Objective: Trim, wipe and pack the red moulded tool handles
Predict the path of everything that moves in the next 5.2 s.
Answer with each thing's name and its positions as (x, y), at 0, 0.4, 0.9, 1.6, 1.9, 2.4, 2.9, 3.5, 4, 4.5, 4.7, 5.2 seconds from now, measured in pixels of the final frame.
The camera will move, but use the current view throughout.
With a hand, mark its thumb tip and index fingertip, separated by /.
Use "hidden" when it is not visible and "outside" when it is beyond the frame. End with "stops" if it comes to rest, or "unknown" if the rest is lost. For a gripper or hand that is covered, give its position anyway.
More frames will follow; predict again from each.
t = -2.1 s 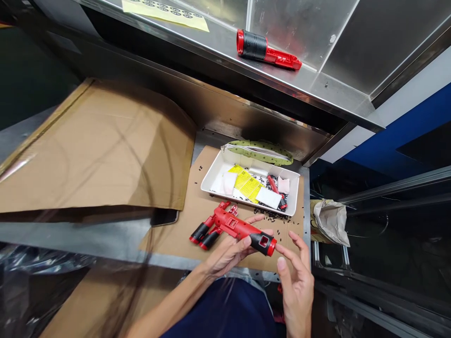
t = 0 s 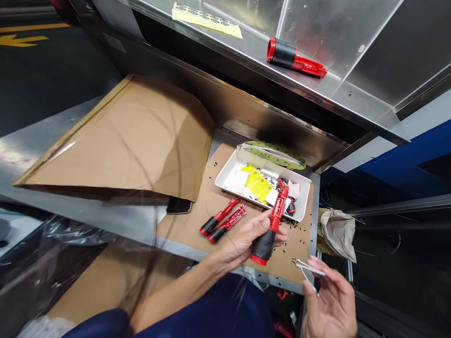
red and black tool handle: (271, 227) (278, 239) (280, 243) (282, 245) stops
metal nail clippers: (307, 269) (290, 286) (287, 287) (299, 297) (287, 291) (285, 290) (289, 291) (304, 298) (287, 290) stops
left hand: (273, 220)/(285, 212) (277, 235)/(290, 216) (278, 237)/(291, 221) (281, 239)/(292, 225) (286, 241)/(297, 224) (290, 242)/(297, 223) (285, 240)/(298, 225) (285, 239)/(299, 229) (290, 242)/(300, 226) stops
right hand: (305, 277)/(320, 271) (282, 291)/(299, 299) (280, 295)/(295, 305) (290, 303)/(309, 321) (279, 296)/(296, 308) (278, 293)/(292, 305) (280, 295)/(297, 307) (293, 298)/(309, 314) (282, 295)/(296, 306) stops

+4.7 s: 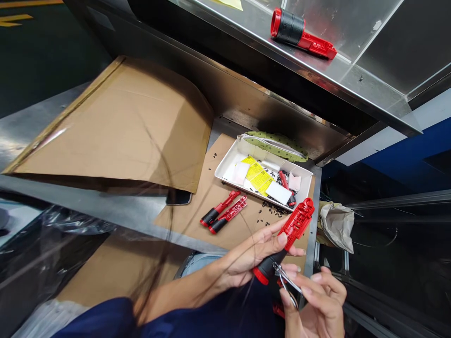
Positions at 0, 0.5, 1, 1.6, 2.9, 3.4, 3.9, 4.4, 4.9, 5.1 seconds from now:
red and black tool handle: (285, 240) (285, 240) (283, 239) (281, 238) hidden (311, 268) (247, 249) (232, 230) (256, 218) (259, 219)
metal nail clippers: (287, 282) (289, 282) (295, 284) (314, 289) hidden (277, 229) (277, 229) (277, 229) (277, 229) hidden
white sponge block: (278, 192) (278, 192) (278, 192) (278, 192) (278, 192) (278, 192) (278, 192) (283, 184) (292, 193) (285, 183)
left hand: (294, 237)/(304, 219) (293, 236)/(302, 218) (290, 233)/(302, 215) (286, 228)/(296, 224) unknown
right hand: (281, 286)/(297, 299) (282, 285)/(298, 299) (290, 288)/(304, 302) (305, 289)/(325, 305) unknown

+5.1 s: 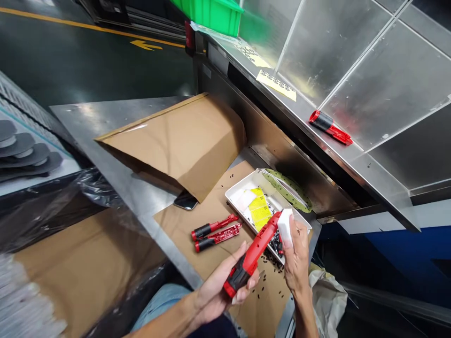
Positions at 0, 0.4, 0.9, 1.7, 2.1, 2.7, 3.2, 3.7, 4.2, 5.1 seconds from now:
red and black tool handle: (252, 254) (259, 253) (265, 247) (263, 248) (263, 246) (264, 246) (267, 257) (266, 257) (265, 257) (270, 255)
white sponge block: (285, 228) (291, 225) (293, 229) (284, 239) (264, 252) (293, 223) (291, 236) (287, 244) (269, 260) (310, 238)
left hand: (253, 239)/(255, 271) (249, 233)/(267, 265) (245, 230)/(261, 237) (251, 234)/(243, 273) (250, 233)/(258, 262) (257, 235)/(263, 267) (258, 242)/(267, 245) unknown
right hand: (287, 238)/(289, 216) (278, 251)/(279, 229) (279, 250)/(281, 230) (279, 252)/(280, 230) (276, 252)/(274, 231) (284, 240)/(284, 220) (294, 238)/(295, 217) (292, 249)/(293, 227) (280, 259)/(280, 237) (306, 245)/(308, 230)

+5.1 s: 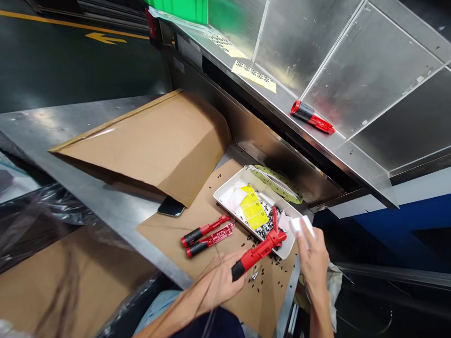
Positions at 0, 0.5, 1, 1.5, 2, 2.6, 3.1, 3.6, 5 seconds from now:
red and black tool handle: (257, 253) (234, 260) (214, 274) (214, 274) (214, 274) (214, 274) (214, 274) (214, 274) hidden
red and black tool handle: (205, 230) (205, 230) (205, 230) (199, 233) (215, 249) (241, 274) (248, 261) (249, 257) hidden
white sponge block: (302, 229) (277, 231) (280, 247) (268, 246) (257, 253) (274, 246) (252, 263) (248, 265) (280, 238)
left hand: (242, 270)/(249, 264) (238, 280)/(247, 267) (215, 245)/(216, 238) (196, 227)/(205, 241) unknown
right hand: (298, 236)/(299, 222) (275, 240)/(280, 221) (276, 255)/(283, 236) (267, 260)/(273, 236) (263, 259)/(262, 236) (272, 254)/(274, 234) (260, 264)/(258, 242) (257, 263)/(255, 240) (271, 253)/(274, 232)

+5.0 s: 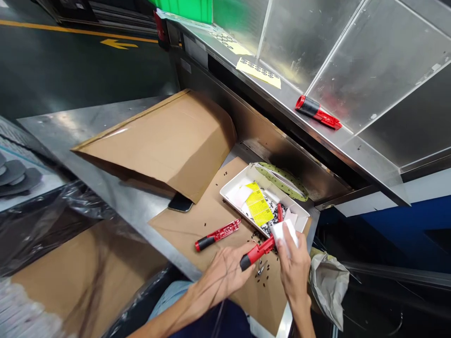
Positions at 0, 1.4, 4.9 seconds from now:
white sponge block: (285, 235) (284, 230) (267, 244)
right hand: (276, 249)/(278, 229) (280, 242)/(280, 226) (263, 259)/(259, 239)

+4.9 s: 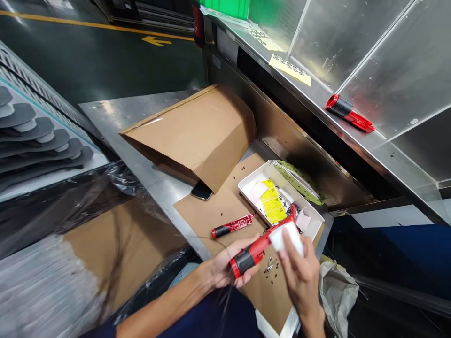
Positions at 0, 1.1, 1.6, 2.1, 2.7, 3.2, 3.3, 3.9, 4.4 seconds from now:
red and black tool handle: (259, 248) (234, 222) (224, 208) stops
red and black tool handle: (233, 226) (233, 226) (235, 226) (254, 245) (269, 247) stops
white sponge block: (286, 239) (323, 246) (304, 252) (285, 229) (274, 248) (271, 258) (286, 241) (287, 228) (284, 236)
left hand: (259, 234)/(257, 270) (233, 218)/(238, 222) (231, 232)/(233, 219) (246, 234)/(253, 256) (259, 251)/(247, 265) (258, 252)/(247, 264) (260, 251)/(248, 265) (264, 244)/(254, 268) (259, 241)/(246, 271)
right hand: (282, 254)/(279, 234) (315, 250)/(326, 232) (304, 255)/(305, 236) (284, 239)/(287, 219) (279, 255)/(278, 234) (281, 261)/(279, 240) (282, 258)/(280, 238) (281, 245)/(281, 227) (288, 236)/(291, 219)

